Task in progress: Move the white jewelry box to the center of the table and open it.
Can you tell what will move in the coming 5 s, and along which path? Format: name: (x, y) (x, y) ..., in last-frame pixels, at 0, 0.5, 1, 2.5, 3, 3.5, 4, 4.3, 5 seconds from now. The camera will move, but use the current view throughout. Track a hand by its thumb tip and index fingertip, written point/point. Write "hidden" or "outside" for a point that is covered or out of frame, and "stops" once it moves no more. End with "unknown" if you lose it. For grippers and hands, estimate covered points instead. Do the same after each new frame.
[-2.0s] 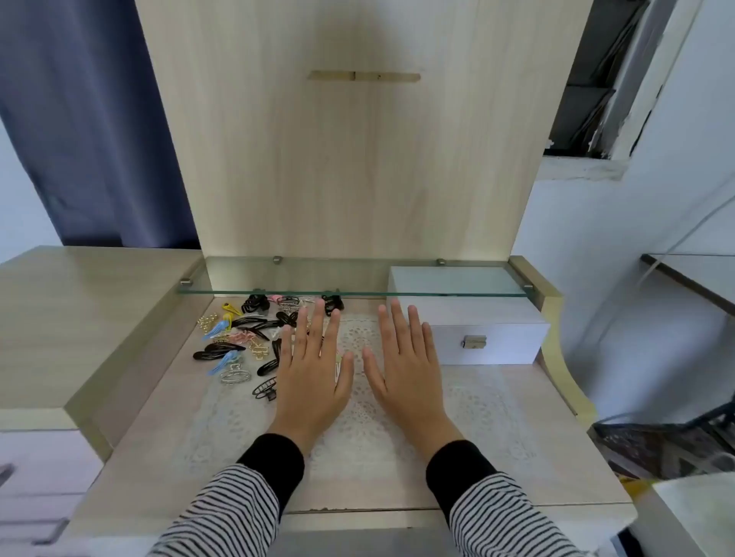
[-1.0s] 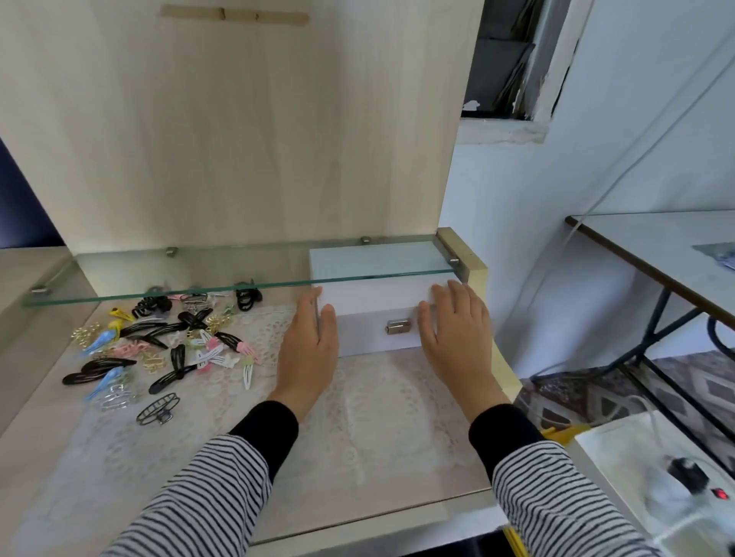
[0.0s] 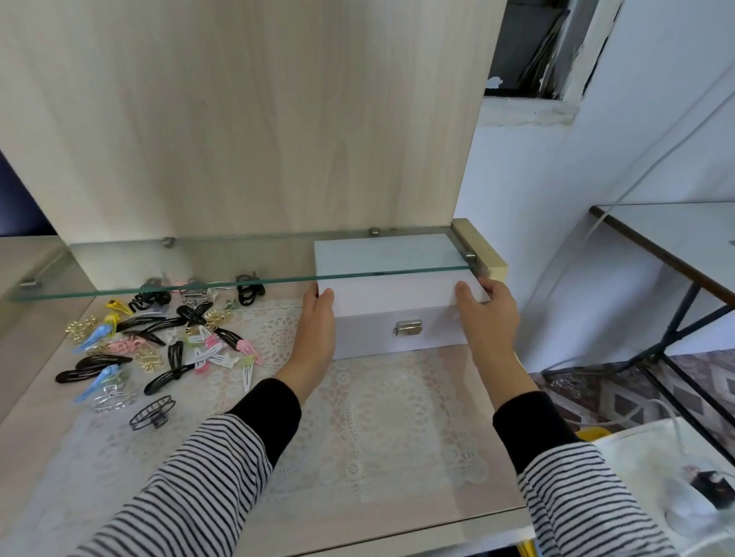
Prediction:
white jewelry box: (397, 295) (396, 305) (398, 331) (399, 378) (398, 381) (398, 381) (399, 383) stops
left hand: (327, 290)/(332, 277) (326, 302)/(337, 284) (321, 325)/(335, 306) (311, 370)/(321, 338) (318, 373)/(302, 325) (341, 412)/(348, 363) (336, 414)/(348, 366) (341, 431)/(350, 368) (342, 427)/(358, 359)
right hand: (467, 281)/(476, 277) (472, 290)/(481, 283) (482, 313)/(494, 305) (495, 359)/(509, 344) (490, 360)/(513, 341) (425, 406)/(474, 385) (400, 422)/(449, 425) (400, 422)/(446, 427) (401, 422)/(441, 423)

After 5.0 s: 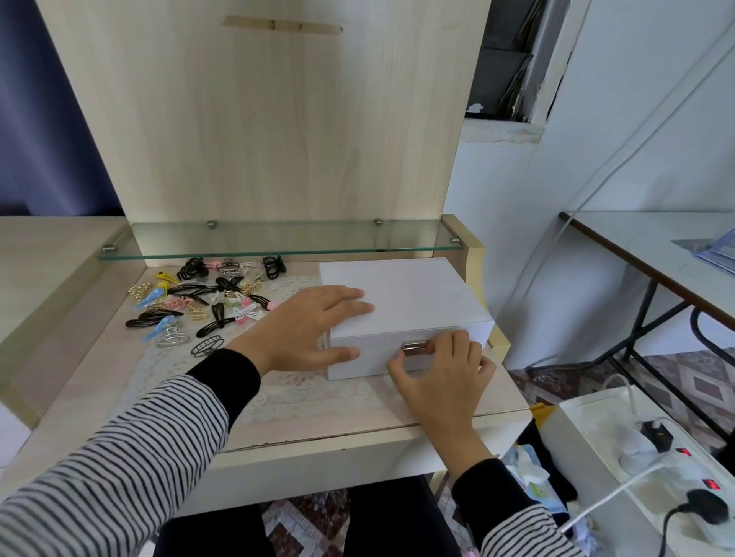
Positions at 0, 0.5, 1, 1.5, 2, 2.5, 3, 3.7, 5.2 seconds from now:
white jewelry box: (404, 317) (404, 317) (405, 317) (407, 318) (407, 317) (406, 303) (403, 302) (401, 302) (397, 313)
left hand: (359, 346)/(370, 302) (358, 345)/(370, 302) (358, 345)/(370, 302) (358, 320)/(368, 281) (357, 279)/(354, 255) (350, 242)/(342, 226) (332, 235)/(335, 220) (316, 251)/(328, 254) (306, 249)/(322, 273)
right hand: (402, 348)/(431, 349) (401, 347)/(430, 347) (401, 347)/(430, 345) (403, 349)/(429, 349) (411, 343)/(438, 346) (473, 242)/(480, 239) (459, 237)/(450, 242) (453, 227)/(443, 232) (451, 240)/(440, 250)

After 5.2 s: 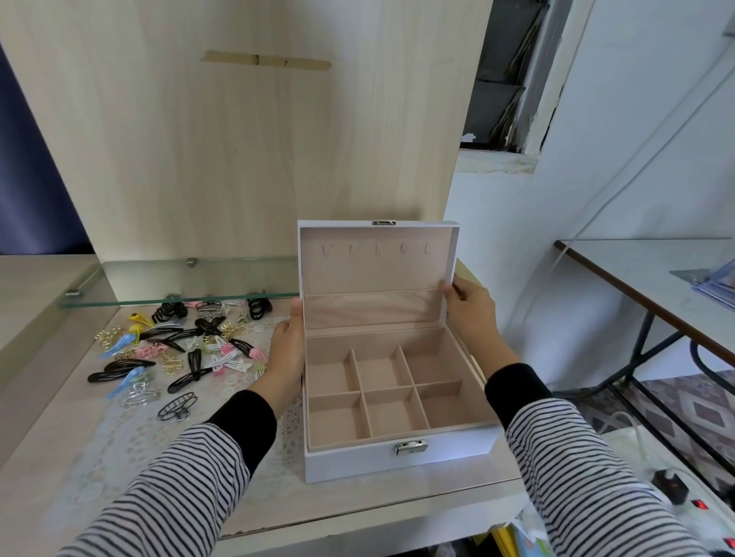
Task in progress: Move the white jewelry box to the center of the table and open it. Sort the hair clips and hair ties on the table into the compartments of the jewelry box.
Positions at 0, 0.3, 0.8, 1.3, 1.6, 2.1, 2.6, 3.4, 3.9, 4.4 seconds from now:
silver wire claw clip: (140, 397) (140, 397) (140, 397) (140, 397) (140, 397) (140, 397) (138, 396) (140, 389) (297, 319) (375, 343)
black wire claw clip: (177, 407) (177, 407) (177, 407) (177, 407) (177, 407) (177, 407) (177, 398) (183, 364) (323, 306) (389, 354)
left hand: (291, 295)/(310, 315) (299, 295)/(319, 310) (274, 324)/(284, 314) (176, 372)/(183, 354) (131, 390)/(142, 360) (134, 404)/(136, 381) (143, 403)/(138, 386) (142, 393)/(141, 391) (288, 314)/(293, 311) (369, 330)/(372, 331)
right hand: (447, 281)/(436, 292) (447, 281)/(442, 304) (441, 298)/(450, 292) (269, 313)/(278, 288) (199, 353)/(202, 324) (191, 396)/(180, 387) (189, 398)/(190, 390) (186, 364)/(185, 363) (334, 294)/(328, 289) (395, 344)/(391, 343)

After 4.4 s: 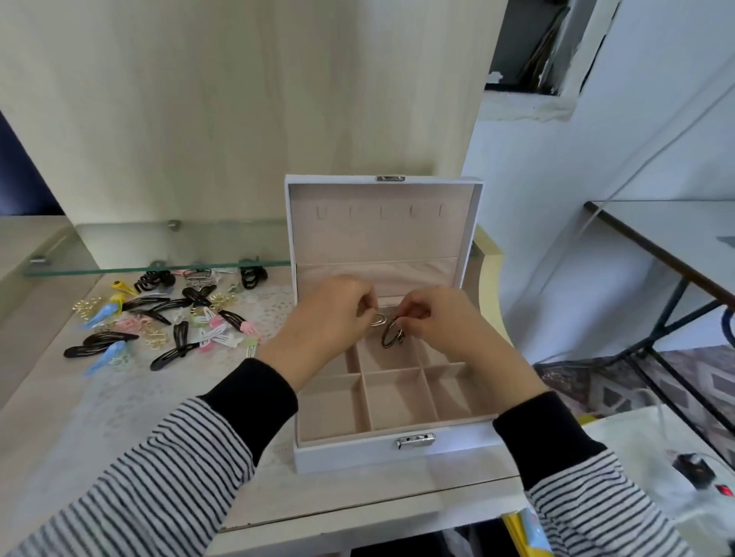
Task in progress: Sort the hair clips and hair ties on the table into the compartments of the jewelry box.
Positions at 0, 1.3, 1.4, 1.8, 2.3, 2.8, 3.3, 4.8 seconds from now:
silver wire claw clip: (378, 319) (377, 350) (371, 350) stops
black wire claw clip: (393, 332) (389, 359) stops
black snap hair clip: (168, 358) (168, 358) (168, 358) (168, 358) (168, 358) (168, 358) (168, 358) (133, 304)
white hair clip with green ornament: (250, 348) (250, 348) (250, 348) hidden hidden hidden hidden (190, 296)
left hand: (370, 305)/(374, 306) (376, 324)/(378, 315) (378, 319)/(380, 308) (289, 296)/(300, 286) (162, 321)/(171, 301) (159, 362)/(161, 350) (158, 364)/(160, 354) (133, 302)/(128, 279)
right hand: (400, 320)/(396, 319) (391, 329)/(387, 328) (390, 321)/(380, 322) (357, 301)/(341, 293) (221, 302)/(217, 272) (223, 365)/(232, 336) (247, 362)/(253, 341) (196, 300)/(192, 265)

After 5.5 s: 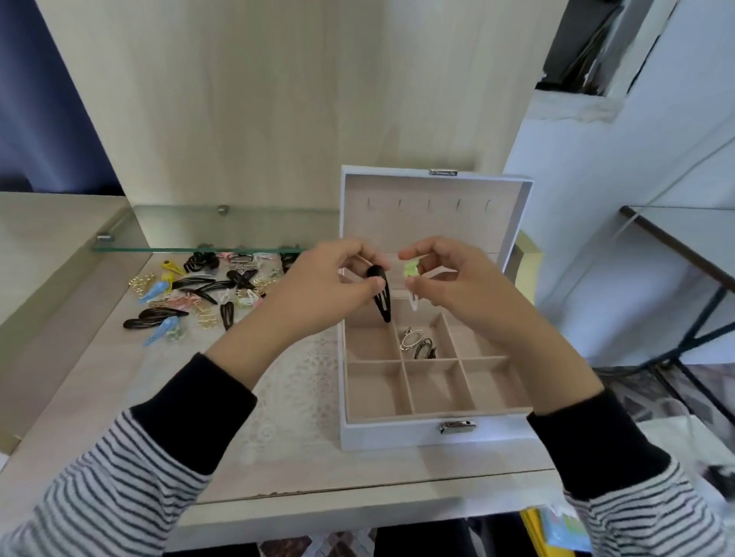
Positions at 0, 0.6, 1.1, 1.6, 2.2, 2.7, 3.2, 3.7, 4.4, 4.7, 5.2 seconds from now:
black snap hair clip: (380, 293) (385, 384) (392, 393) (383, 402) (379, 402) stops
white hair clip with green ornament: (412, 283) (430, 376) (422, 395) (418, 396) (418, 406) stops
left hand: (386, 279)/(391, 269) (392, 370)/(397, 364) (393, 376)/(402, 369) (378, 375)/(384, 367) (369, 376)/(368, 376) (365, 291)/(370, 289) (228, 296)/(231, 288) (224, 304)/(217, 313) (223, 309)/(216, 306) (222, 311)/(219, 306) (225, 312)/(222, 299)
right hand: (405, 278)/(399, 258) (423, 377)/(419, 358) (424, 392)/(413, 380) (414, 394)/(407, 375) (428, 385)/(410, 377) (400, 320)/(397, 321) (277, 280)/(272, 261) (280, 316)/(285, 298) (279, 301)/(289, 300) (276, 306)/(282, 303) (273, 304)/(276, 303)

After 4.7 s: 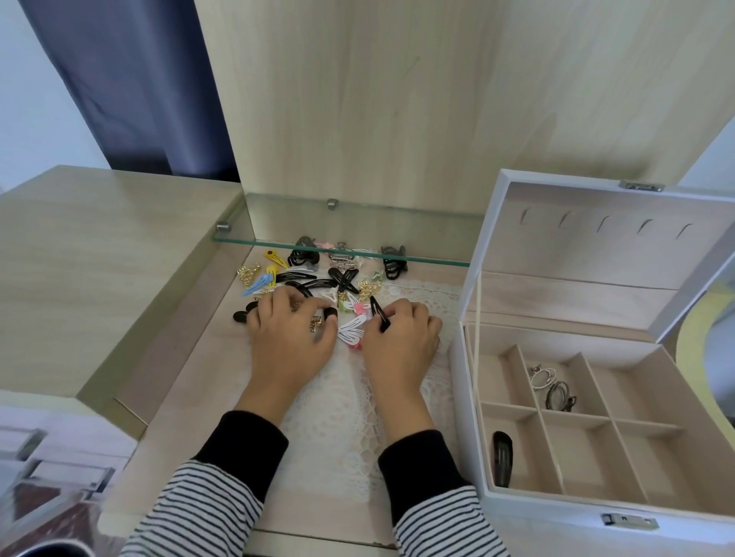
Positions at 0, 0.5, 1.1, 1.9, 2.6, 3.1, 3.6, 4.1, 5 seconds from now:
black snap hair clip: (330, 316) (331, 312) (319, 334) (327, 317) (325, 324) (328, 327) (352, 301) (492, 315) (506, 448)
black snap hair clip: (379, 314) (378, 311) (376, 300) (379, 323) (379, 321) (376, 322) (392, 298) (519, 315) (527, 451)
left hand: (327, 316)/(320, 307) (329, 317)/(325, 301) (326, 318)/(336, 311) (325, 311)/(329, 311) (336, 304)/(341, 295) (328, 318)/(341, 302) (347, 296)/(345, 277) (476, 289)/(497, 280) (505, 390)/(513, 400)
right hand: (381, 316)/(386, 313) (378, 314)/(380, 313) (383, 306)/(382, 300) (389, 335)/(381, 324) (390, 343)/(383, 324) (382, 335)/(379, 323) (411, 307)/(397, 296) (549, 301)/(538, 294) (532, 425)/(522, 415)

